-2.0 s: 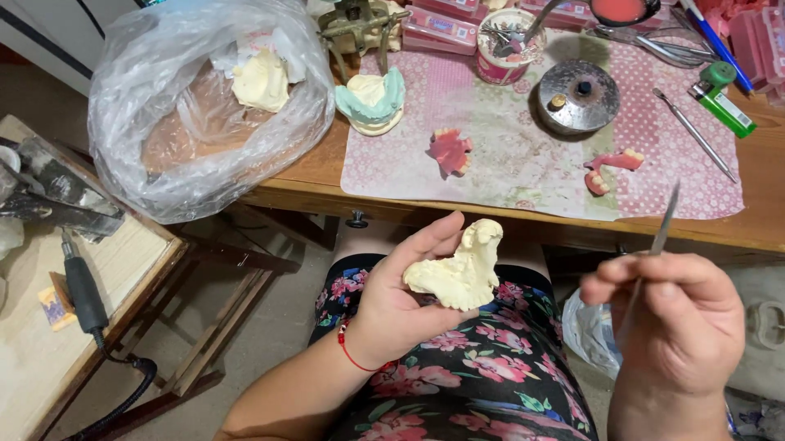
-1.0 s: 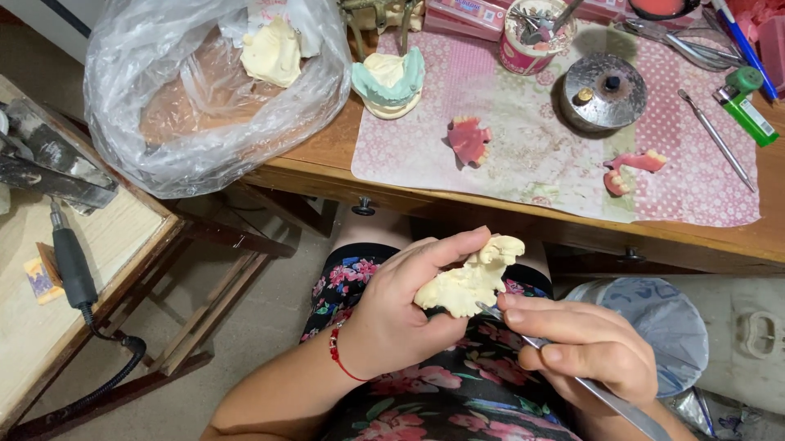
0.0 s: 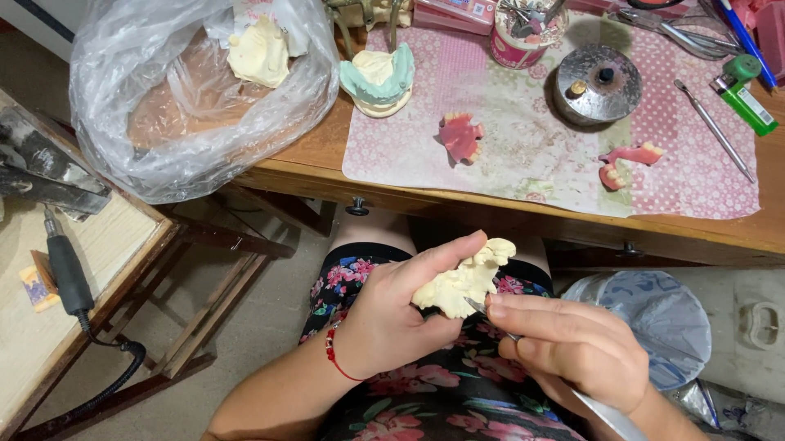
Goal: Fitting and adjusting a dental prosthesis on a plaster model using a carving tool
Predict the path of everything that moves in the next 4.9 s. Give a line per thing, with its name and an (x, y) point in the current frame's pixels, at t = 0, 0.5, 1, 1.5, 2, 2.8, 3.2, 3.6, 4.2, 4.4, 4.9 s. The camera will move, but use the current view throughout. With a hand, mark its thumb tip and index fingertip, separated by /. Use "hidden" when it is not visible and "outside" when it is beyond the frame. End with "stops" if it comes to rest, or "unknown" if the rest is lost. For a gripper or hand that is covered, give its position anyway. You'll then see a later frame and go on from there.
cream plaster dental model: (466, 282) (456, 277) (461, 279) (460, 271) (461, 274) (457, 272) (458, 273) (456, 272) (500, 241) (483, 260) (491, 281)
flat-handled metal scalpel: (558, 376) (536, 368) (561, 363) (556, 363) (564, 368) (559, 370) (552, 370) (544, 365) (564, 351) (574, 360) (595, 363)
left hand: (448, 311)/(478, 241) (447, 306)/(461, 229) (442, 305)/(471, 238) (445, 302)/(472, 229) (441, 308)/(472, 230) (444, 308)/(464, 225) (448, 309)/(465, 226) (454, 306)/(466, 224) (491, 262)/(519, 247) (462, 272)/(487, 225) (471, 291)/(497, 239)
right hand: (505, 350)/(516, 346) (494, 346)/(497, 337) (506, 341)/(521, 343) (502, 336)/(513, 339) (516, 344)/(524, 343) (515, 350)/(519, 346) (511, 346)/(512, 340) (505, 345)/(511, 337) (520, 319)/(524, 315) (519, 332)/(536, 329) (535, 339)/(569, 336)

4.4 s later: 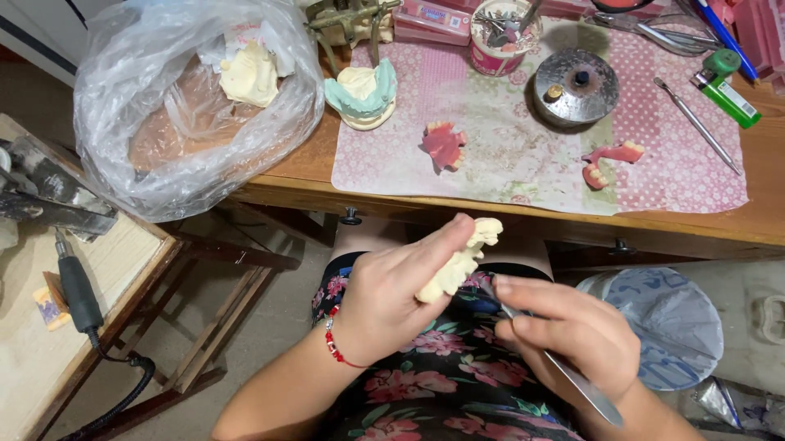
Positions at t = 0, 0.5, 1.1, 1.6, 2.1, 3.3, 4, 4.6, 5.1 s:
cream plaster dental model: (462, 261) (472, 281) (472, 280) (465, 275) stops
flat-handled metal scalpel: (552, 355) (572, 357) (578, 350) (566, 351) (552, 354) (604, 312) (594, 323) (598, 316) (597, 312)
left hand: (445, 274)/(463, 227) (455, 293)/(474, 240) (455, 291)/(474, 240) (445, 301)/(467, 233) (446, 297)/(465, 229) (461, 303)/(462, 241) (448, 312)/(461, 246) (451, 297)/(462, 237) (460, 301)/(462, 243)
right hand: (500, 330)/(514, 327) (516, 336)/(545, 332) (530, 334)/(549, 330) (521, 337)/(532, 335) (506, 332)/(513, 329) (561, 301)/(588, 291) (558, 316)/(578, 307) (547, 312)/(572, 305) (543, 305)/(566, 302)

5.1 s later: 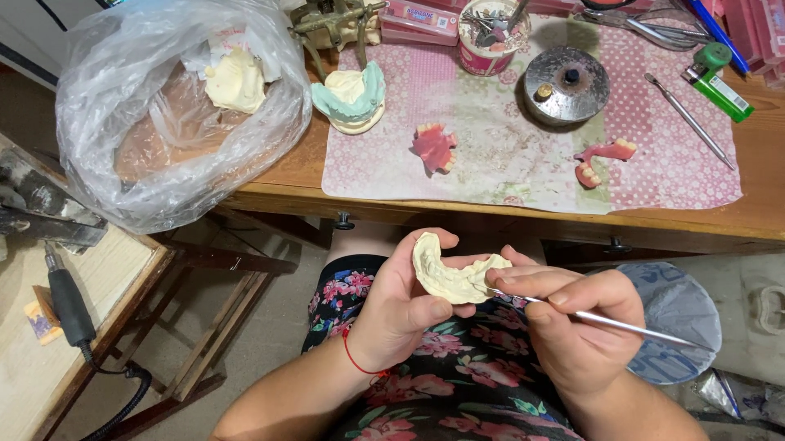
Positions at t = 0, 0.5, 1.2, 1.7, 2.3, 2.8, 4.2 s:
cream plaster dental model: (454, 277) (456, 284) (459, 291) (459, 291) (454, 290) (439, 265) (465, 273)
flat-handled metal scalpel: (591, 316) (589, 311) (587, 298) (587, 286) (579, 296) (567, 294) (558, 373)
left hand: (453, 307)/(455, 246) (445, 301)/(465, 243) (446, 304)/(468, 246) (438, 298)/(472, 244) (434, 304)/(467, 241) (457, 309)/(428, 229) (458, 308)/(457, 259)
right hand: (536, 309)/(560, 306) (539, 315)/(560, 307) (542, 309)/(562, 295) (545, 300)/(561, 285) (529, 302)/(550, 295) (525, 300)/(536, 296) (510, 364)/(540, 366)

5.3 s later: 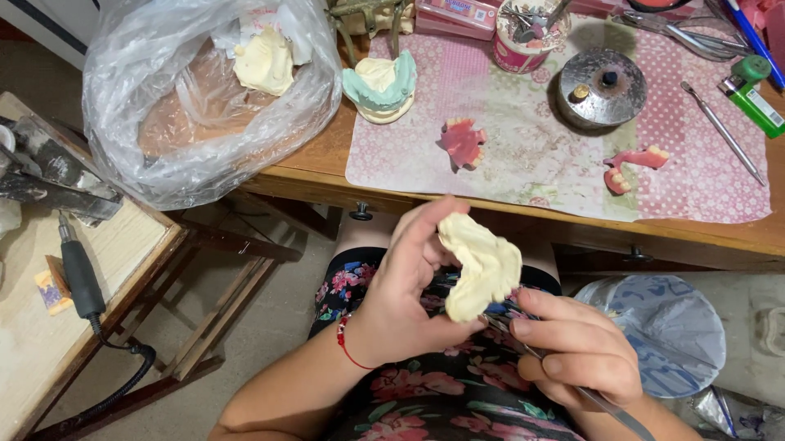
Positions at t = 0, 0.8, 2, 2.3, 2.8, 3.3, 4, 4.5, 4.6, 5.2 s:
cream plaster dental model: (483, 266) (498, 272) (490, 269) (489, 268) (485, 264) (488, 261) (478, 278) (473, 277) stops
flat-handled metal scalpel: (570, 380) (545, 364) (555, 385) (537, 375) (579, 375) (558, 368) (557, 360) (551, 350) (550, 350) (544, 349)
left hand: (482, 313)/(453, 204) (498, 334)/(475, 220) (492, 330)/(464, 214) (494, 325)/(464, 215) (498, 310)/(459, 209) (466, 281)/(478, 264) (462, 288)/(488, 241) (440, 288)/(488, 237) (439, 290)/(487, 240) (436, 303)/(482, 239)
right hand: (530, 373)/(554, 366) (514, 366)/(545, 369) (514, 369)/(553, 380) (510, 366)/(531, 371) (536, 360)/(564, 364) (507, 348)/(532, 350) (504, 347)/(523, 345) (492, 333)/(514, 335) stops

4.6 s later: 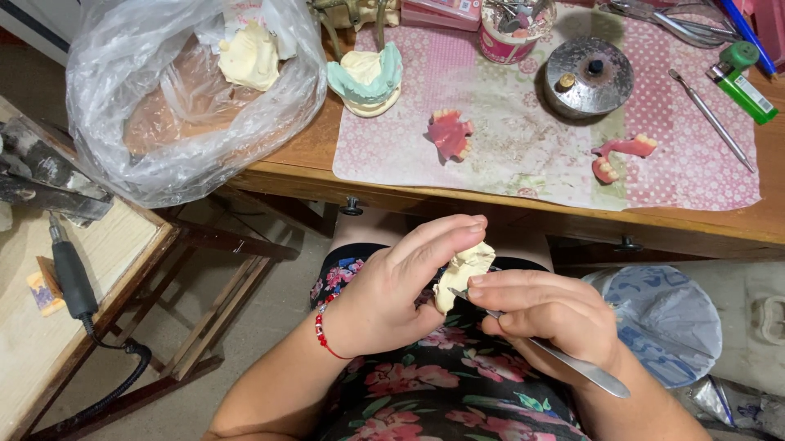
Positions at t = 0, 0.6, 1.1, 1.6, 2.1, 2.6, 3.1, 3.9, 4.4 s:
cream plaster dental model: (464, 271) (462, 270) (457, 236) (471, 248) (469, 251) (455, 242) (459, 241) (518, 283) (686, 269)
flat-handled metal scalpel: (541, 343) (535, 342) (560, 329) (557, 328) (563, 344) (574, 358) (738, 215) (727, 170) (727, 170)
left hand: (431, 285)/(476, 234) (428, 298)/(472, 233) (470, 267)/(508, 258) (457, 260)/(453, 238) (460, 268)/(446, 243) (470, 283)/(422, 201) (473, 295)/(434, 194) (487, 313)/(509, 230) (615, 203)/(652, 172)
right hand: (483, 325)/(507, 329) (481, 325)/(505, 327) (504, 313)/(517, 309) (504, 310)/(516, 309) (507, 328)/(519, 322) (538, 339)/(528, 342) (717, 245)/(770, 167) (562, 323)/(587, 219) (691, 318)/(733, 224)

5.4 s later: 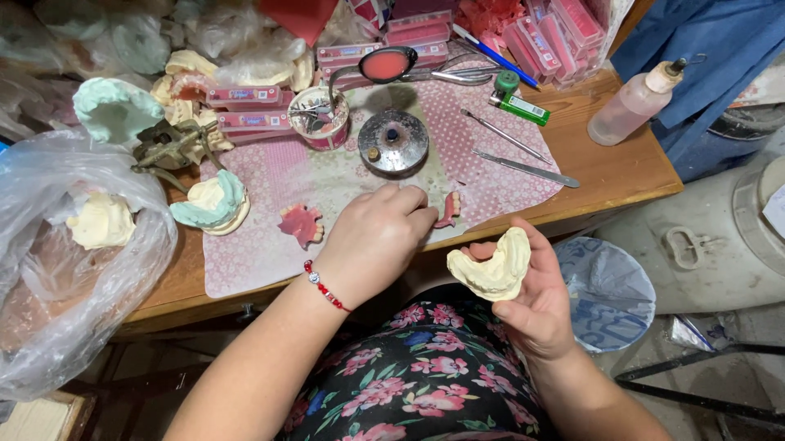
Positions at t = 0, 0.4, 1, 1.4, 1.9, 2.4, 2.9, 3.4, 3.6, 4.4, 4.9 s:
cream plaster dental model: (493, 271) (462, 291) (388, 342) (358, 376) (329, 418) (336, 382) (339, 379) (328, 362) (338, 354) (347, 351) (349, 351)
curved pink partial denture: (448, 211) (457, 276) (384, 347) (370, 351) (364, 384) (365, 353) (366, 349) (363, 352) (373, 352) stops
left hand: (422, 224)/(425, 222) (425, 301)/(435, 289) (321, 391)/(352, 362) (324, 415)/(333, 368) (303, 435)/(317, 398) (329, 416)/(320, 372) (334, 413)/(324, 366) (320, 394)/(321, 386) (341, 387)/(329, 391) (323, 386)/(304, 348) (326, 394)/(304, 351)
right hand: (491, 311)/(518, 219) (454, 338)/(477, 235) (388, 402)/(392, 283) (349, 430)/(375, 316) (347, 440)/(346, 384) (344, 421)/(347, 355) (347, 425)/(343, 357) (367, 385)/(344, 301) (369, 371)/(350, 310) (381, 366)/(370, 314) (382, 365)/(371, 313)

